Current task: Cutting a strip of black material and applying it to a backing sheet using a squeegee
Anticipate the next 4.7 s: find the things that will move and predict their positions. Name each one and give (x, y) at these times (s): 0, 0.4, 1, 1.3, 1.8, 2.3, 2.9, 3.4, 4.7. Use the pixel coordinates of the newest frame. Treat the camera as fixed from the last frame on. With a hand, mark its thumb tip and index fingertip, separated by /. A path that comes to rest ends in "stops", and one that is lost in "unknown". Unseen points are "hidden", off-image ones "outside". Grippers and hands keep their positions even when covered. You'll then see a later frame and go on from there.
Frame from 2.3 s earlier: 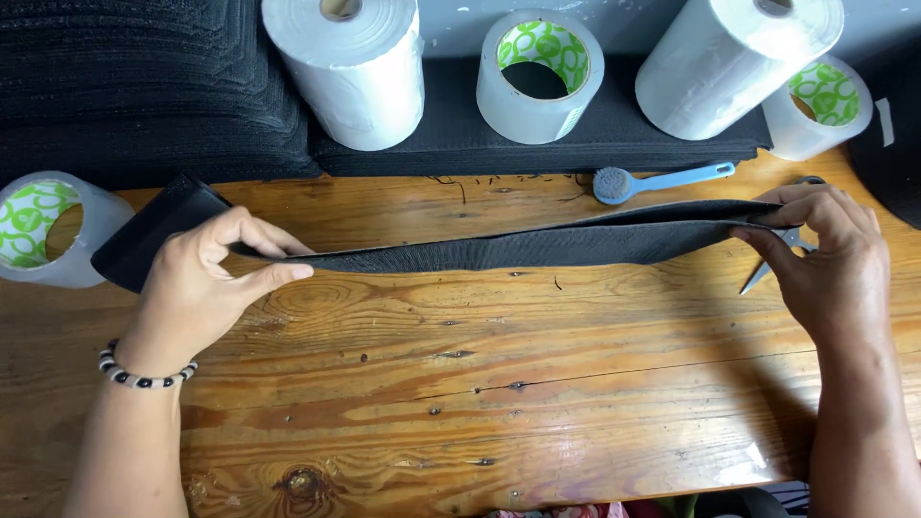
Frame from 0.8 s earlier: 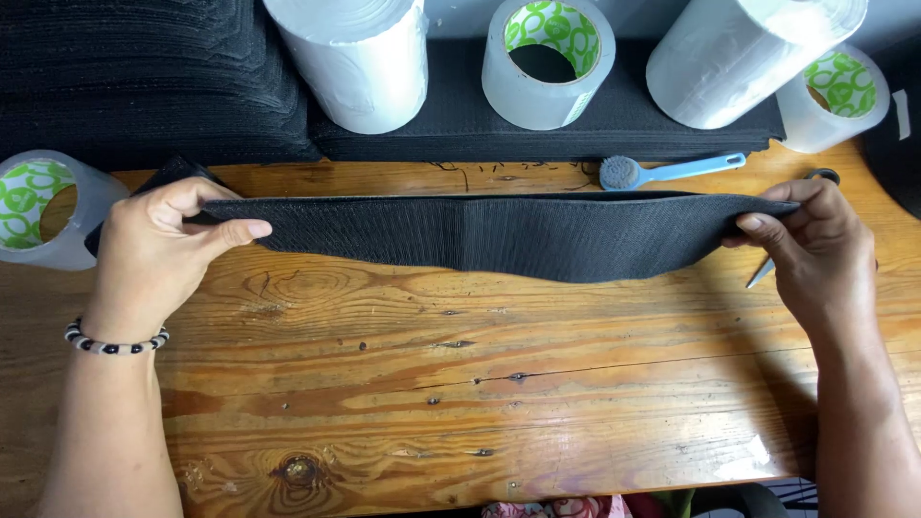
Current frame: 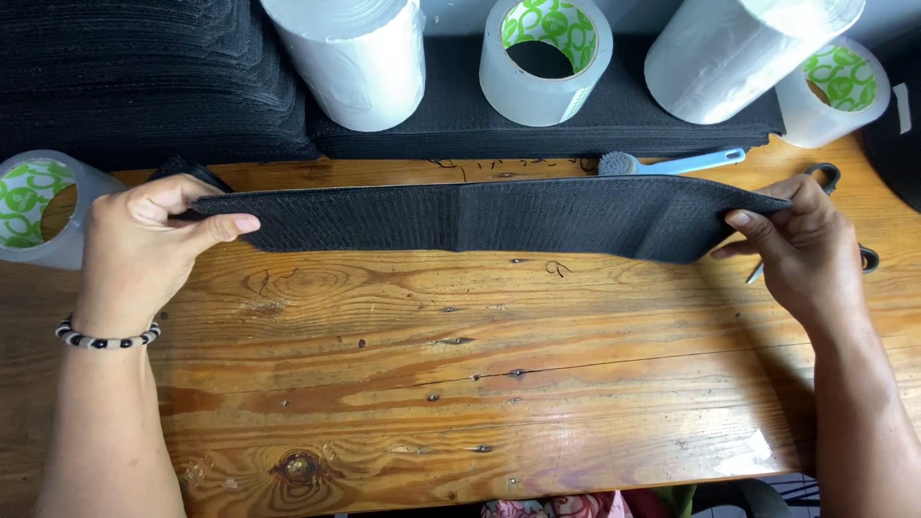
black fabric strip: (489, 217) (484, 216) (499, 214) (506, 216) (505, 211) (510, 209) (510, 206) (510, 206) (502, 213)
left hand: (254, 220)/(235, 215) (246, 216)/(232, 201) (264, 215)/(254, 210) (262, 211)/(259, 202) (258, 201)/(228, 218) (259, 200)/(241, 214) (267, 198)/(241, 213) (264, 200)/(241, 204) (251, 208)/(235, 220)
right hand: (736, 216)/(756, 210) (731, 215)/(745, 215) (748, 213)/(775, 209) (757, 208)/(760, 211) (754, 204)/(759, 202) (753, 197)/(759, 197) (765, 196)/(768, 203) (763, 197)/(767, 199) (759, 203)/(764, 201)

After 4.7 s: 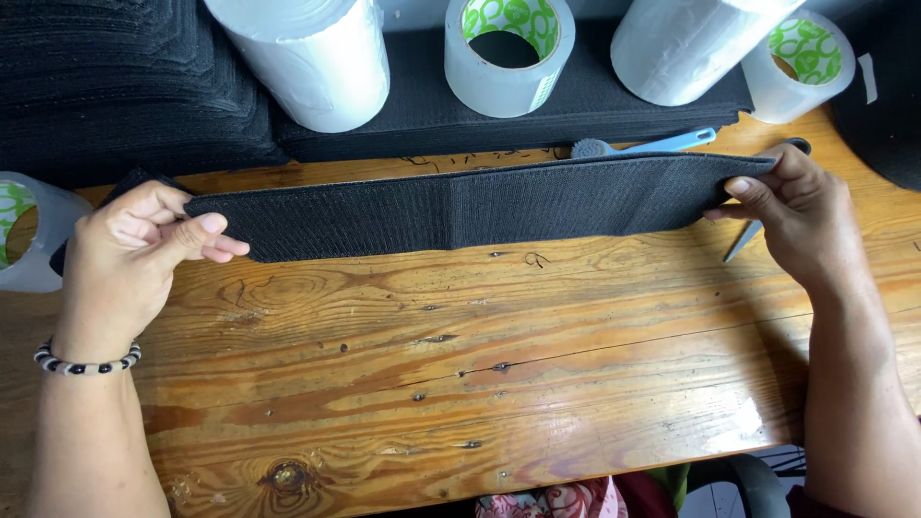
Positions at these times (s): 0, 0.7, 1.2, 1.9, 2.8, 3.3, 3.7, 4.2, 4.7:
black fabric strip: (478, 207) (481, 207) (485, 207) (665, 259) hidden hidden hidden hidden hidden
white printed backing sheet: hidden hidden hidden (491, 222) (503, 193) stops
left hand: (221, 219)/(204, 232) (228, 224)/(199, 237) (227, 223)/(209, 235) (226, 260)/(219, 240) (256, 229)/(256, 224) (244, 207)/(247, 230) (252, 215)/(252, 236) (249, 214)/(258, 229) (245, 210)/(248, 231)
right hand: (733, 182)/(738, 179) (741, 175)/(735, 177) (751, 175)/(758, 181) (767, 180)/(777, 167) (741, 179)/(754, 169) (740, 175)/(737, 166) (744, 171)/(740, 159) stops

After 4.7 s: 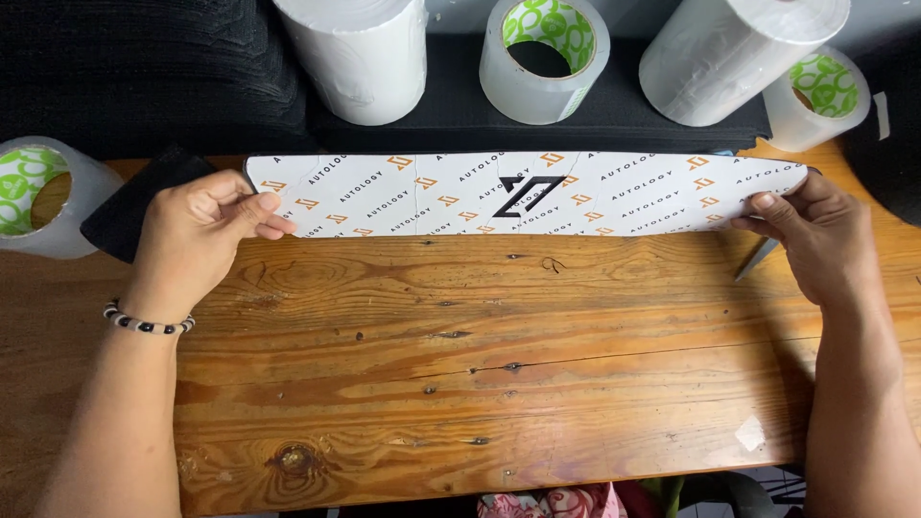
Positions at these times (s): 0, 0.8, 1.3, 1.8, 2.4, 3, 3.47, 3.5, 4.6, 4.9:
white printed backing sheet: (527, 193) (508, 193) (507, 192) (509, 200) (508, 200) (520, 196) (519, 195) (519, 195) (499, 213) (493, 209)
left hand: (277, 195)/(278, 215) (259, 187)/(263, 207) (259, 187)/(259, 211) (259, 188)/(262, 209) (257, 185)/(258, 206) (264, 185)/(266, 207) (267, 182)/(271, 206) (267, 181)/(270, 206) (263, 194)/(248, 199) (249, 179)/(232, 187)
right hand: (759, 196)/(754, 180) (742, 203)/(746, 197) (739, 204)/(746, 195) (750, 210)/(756, 203) (775, 199)/(774, 202) (785, 187)/(787, 201) (779, 181)/(780, 196) (779, 181)/(780, 196) (734, 196)/(736, 210) (726, 195)/(730, 214)

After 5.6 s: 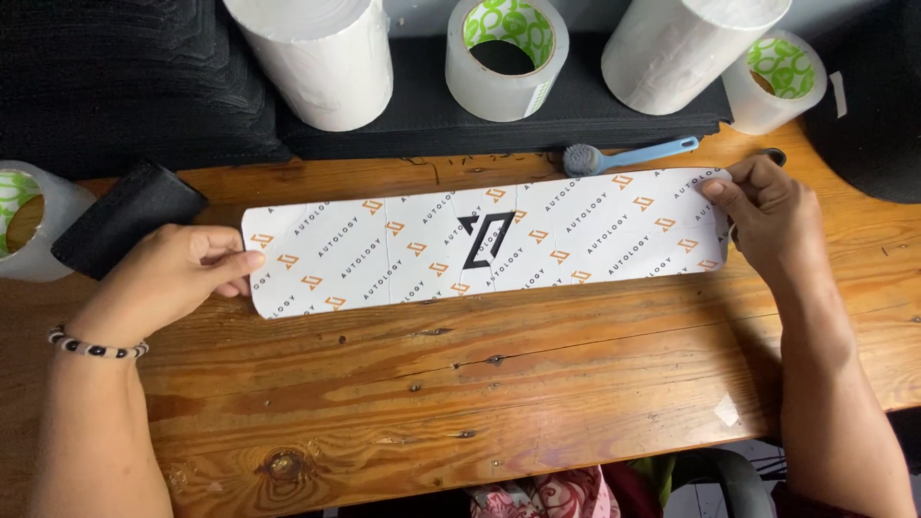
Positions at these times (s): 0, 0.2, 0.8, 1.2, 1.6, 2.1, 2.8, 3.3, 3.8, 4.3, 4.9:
black fabric strip: hidden hidden (630, 186) (183, 270) (430, 208) (476, 246) (595, 344) (493, 370) (460, 365) (477, 365) (482, 374)
white printed backing sheet: (486, 240) (469, 259) (429, 265) (439, 260) (432, 265) (470, 297) (402, 366) (345, 334) stops
left hand: (258, 259)/(255, 282) (241, 278)/(227, 306) (187, 300)/(194, 313) (207, 293)/(185, 324) (162, 266)/(142, 302) unknown
right hand: (709, 184)/(718, 200) (688, 198)/(708, 203) (665, 202)/(680, 219) (664, 191)/(657, 199) (640, 217)/(652, 227) (656, 214)/(655, 196) (576, 253)/(571, 230) (500, 329)/(498, 248) (507, 285)/(516, 296) (519, 278)/(524, 299) (540, 260)/(535, 301)

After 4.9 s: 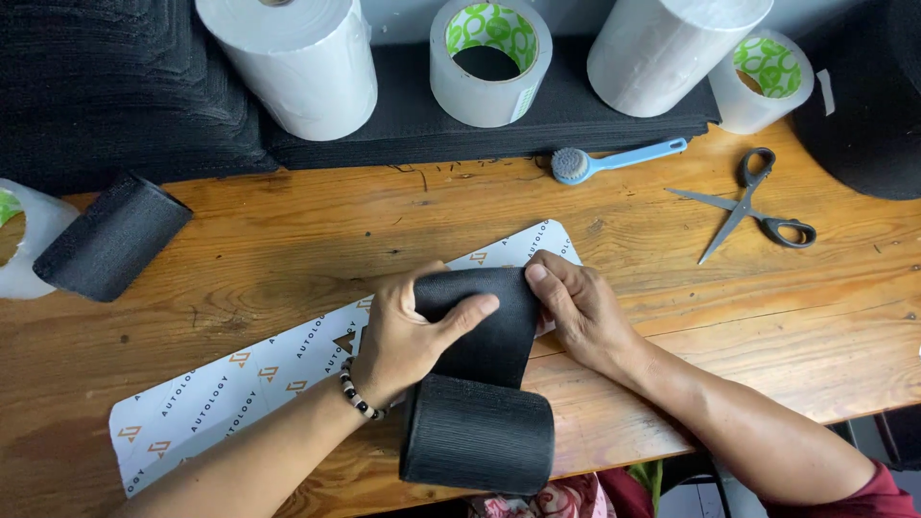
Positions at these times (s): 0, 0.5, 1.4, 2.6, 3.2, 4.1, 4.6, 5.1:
black fabric strip: (478, 386) (479, 389) (401, 277) (291, 298) (392, 304) (420, 279) (431, 312) (400, 309)
left hand: (492, 297)/(458, 300) (497, 307)/(461, 284) (331, 175)/(315, 175) (73, 419)/(58, 375) (160, 369)/(87, 308) (190, 338)/(193, 365) (228, 355)/(197, 292) (508, 356)/(522, 280)
right hand: (534, 268)/(530, 310) (536, 266)/(530, 310) (519, 405)/(481, 351) (532, 249)/(510, 228) (648, 228)/(635, 214) (621, 194)/(636, 199) (626, 237)/(650, 247) (616, 237)/(632, 238)

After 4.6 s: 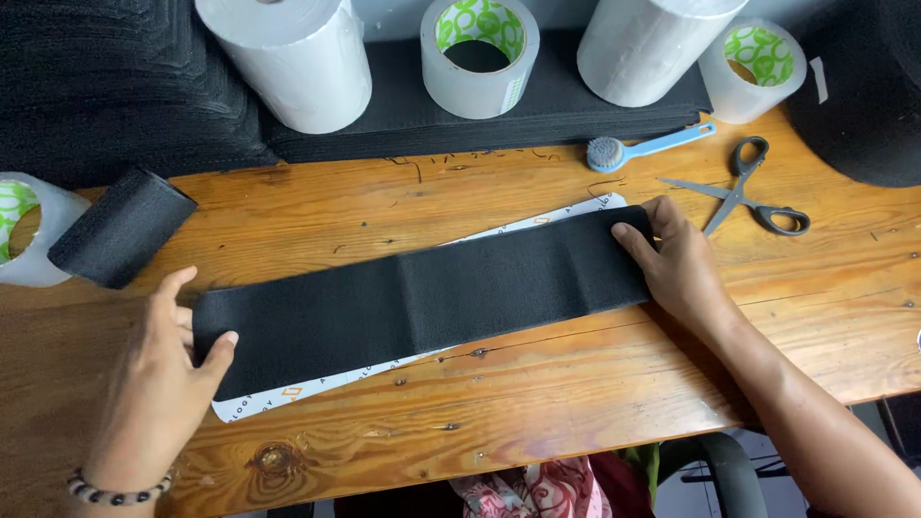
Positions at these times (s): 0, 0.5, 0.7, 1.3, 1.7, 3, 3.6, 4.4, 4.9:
black fabric strip: (424, 299) (392, 293) (384, 296) (369, 284) (381, 277) (362, 271) stops
blue long-handled brush: (646, 147) (646, 147) (646, 147) (646, 147) (646, 147) (646, 147) (631, 167) (591, 185) (597, 191)
loose black thread: hidden hidden (587, 185) (587, 185) (578, 191) (690, 385) stops
left hand: (229, 339)/(199, 279) (499, 342)/(512, 266) (498, 331)/(506, 262) (501, 333)/(493, 257) (508, 331)/(527, 262) (506, 331)/(534, 277) (494, 323)/(522, 270) (495, 310)/(516, 256) (495, 305)/(508, 245)
right hand: (618, 227)/(642, 236) (608, 226)/(624, 227) (593, 227)/(613, 211) (570, 238)/(602, 228) (579, 232)/(592, 219) (692, 208)/(681, 205) (639, 179)/(658, 158) (602, 206)/(596, 168) (633, 252)/(599, 205)

